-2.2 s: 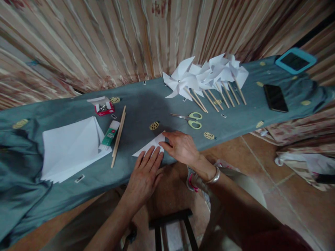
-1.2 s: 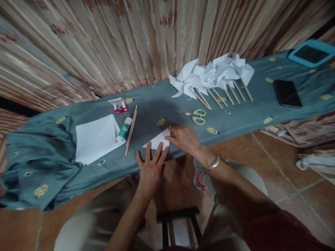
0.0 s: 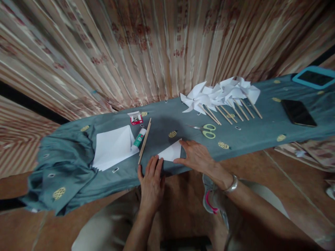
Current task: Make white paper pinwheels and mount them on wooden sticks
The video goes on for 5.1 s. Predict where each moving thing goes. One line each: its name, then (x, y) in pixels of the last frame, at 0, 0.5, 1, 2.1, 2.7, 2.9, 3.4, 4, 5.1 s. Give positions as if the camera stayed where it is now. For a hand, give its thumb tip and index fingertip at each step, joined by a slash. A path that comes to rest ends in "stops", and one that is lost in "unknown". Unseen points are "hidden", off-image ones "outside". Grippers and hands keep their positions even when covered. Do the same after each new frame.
white creased paper square: (172, 153) (172, 150) (172, 152) (172, 152) (172, 152) (171, 151) (170, 147) (178, 138) (178, 140)
left hand: (160, 174)/(163, 159) (161, 174)/(162, 159) (160, 173)/(163, 159) (156, 173)/(159, 159) (161, 172)/(155, 158) (171, 176)/(167, 165) (156, 134)/(164, 131) (166, 137)/(175, 136) (179, 145)/(180, 145)
right hand: (175, 161)/(180, 143) (166, 165)/(164, 164) (180, 168)/(174, 167) (182, 168)/(178, 167) (184, 145)/(182, 138) (175, 142)/(174, 134) (181, 144)/(175, 147) (174, 148)/(174, 136) (179, 145)/(174, 141)

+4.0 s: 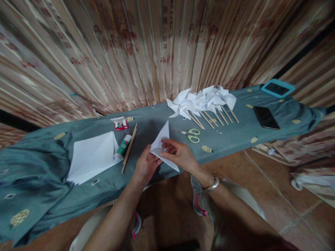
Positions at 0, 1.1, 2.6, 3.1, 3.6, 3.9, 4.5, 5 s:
white creased paper square: (163, 144) (163, 147) (151, 147) (147, 138) (145, 128) (146, 128) (156, 133) (134, 126)
green-handled scissors: (189, 135) (189, 135) (189, 135) (189, 135) (183, 141) (176, 138) (179, 131) (168, 155)
left hand: (152, 144)/(161, 143) (163, 152)/(165, 152) (140, 148)/(139, 147) (136, 142)/(135, 143) (135, 134)/(133, 135) (136, 134)/(134, 135) (157, 140)/(151, 137) (140, 136)/(133, 130)
right hand: (159, 155)/(160, 143) (164, 152)/(160, 148) (177, 137)/(175, 138) (192, 137)/(190, 133) (190, 144)/(185, 138) (176, 142)/(177, 137) (168, 136)/(171, 132) (163, 161)/(160, 159)

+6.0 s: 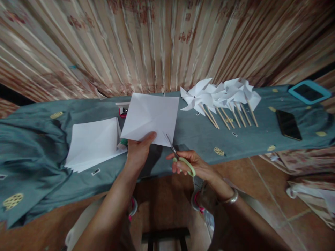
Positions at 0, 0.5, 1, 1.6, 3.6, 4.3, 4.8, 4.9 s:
white creased paper square: (151, 119) (152, 119) (152, 118) (151, 119) hidden (165, 128) stops
right hand: (175, 164)/(167, 162) (174, 165)/(167, 161) (172, 167)/(166, 161) (171, 169)/(167, 161) (172, 167)/(172, 164) (172, 167)/(176, 165) stops

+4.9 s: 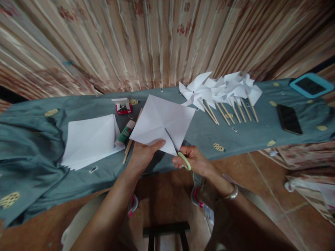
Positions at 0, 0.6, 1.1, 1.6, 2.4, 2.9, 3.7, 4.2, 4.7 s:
white creased paper square: (163, 124) (152, 119) (167, 134) (172, 129) (162, 125) (159, 119) (147, 112) (150, 109) (150, 108)
green-handled scissors: (177, 151) (181, 152) (206, 128) (202, 129) (190, 133) (188, 139) (175, 156) stops
left hand: (165, 140)/(157, 128) (158, 134)/(150, 123) (166, 148)/(161, 140) (154, 130)/(163, 130) (159, 125)/(160, 122) (148, 125)/(150, 117) (141, 120)/(138, 112) (144, 121)/(142, 113) (145, 120)/(142, 113)
right hand: (170, 163)/(174, 161) (180, 161)/(176, 160) (200, 131)/(193, 130) (191, 132)/(191, 129) (176, 137)/(181, 135) (179, 139)/(178, 144) (171, 163)/(167, 161) (168, 168)/(166, 165) (167, 166)/(167, 164)

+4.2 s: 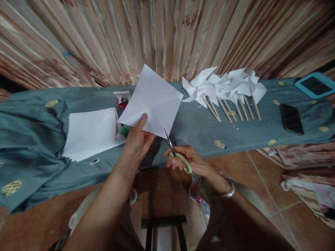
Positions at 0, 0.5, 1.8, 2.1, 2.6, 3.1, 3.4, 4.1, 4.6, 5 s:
white creased paper square: (153, 102) (153, 102) (153, 104) (153, 105) (152, 104) (152, 105) (152, 105) (160, 110) (161, 111) (163, 112)
left hand: (146, 115)/(144, 107) (147, 114)/(144, 107) (148, 116)/(145, 108) (148, 115)/(145, 109) (147, 116)/(145, 108) (146, 116)/(145, 109) (147, 116)/(145, 108) (154, 120)/(150, 112) (153, 119)/(150, 113) (157, 121)/(153, 113)
right hand: (169, 161)/(167, 160) (168, 160)/(168, 159) (168, 159)/(167, 159) (168, 159)/(168, 159) (166, 163)/(168, 157) (166, 163)/(167, 156) (166, 162)/(168, 157) (166, 159)/(169, 153) (166, 159)/(168, 152) (166, 157)/(167, 151)

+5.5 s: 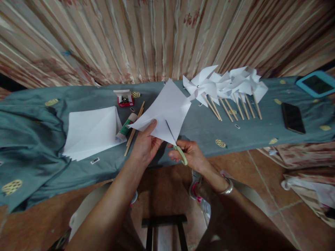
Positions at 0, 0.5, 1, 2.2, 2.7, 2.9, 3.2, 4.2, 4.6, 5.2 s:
white creased paper square: (165, 112) (165, 114) (165, 116) (166, 116) (167, 115) (167, 115) (166, 114) (159, 125) (157, 130) (176, 133)
green-handled scissors: (176, 144) (176, 145) (177, 146) (177, 144) (177, 144) (177, 144) (177, 144) (178, 149) (218, 127) (207, 128)
left hand: (157, 121)/(154, 111) (156, 121)/(154, 113) (157, 121)/(156, 117) (159, 123)/(158, 117) (159, 123)/(159, 119) (158, 123)/(159, 119) (159, 123)/(157, 117) (153, 122)/(155, 117) (150, 123)/(152, 121) (161, 123)/(165, 124)
right hand: (167, 156)/(169, 149) (167, 156)/(170, 150) (167, 156)/(171, 150) (167, 153)/(170, 149) (167, 152)/(171, 149) (166, 153)/(170, 151) (166, 153)/(170, 152) (173, 157)/(171, 155) (204, 134)/(205, 127) (191, 134)/(196, 126)

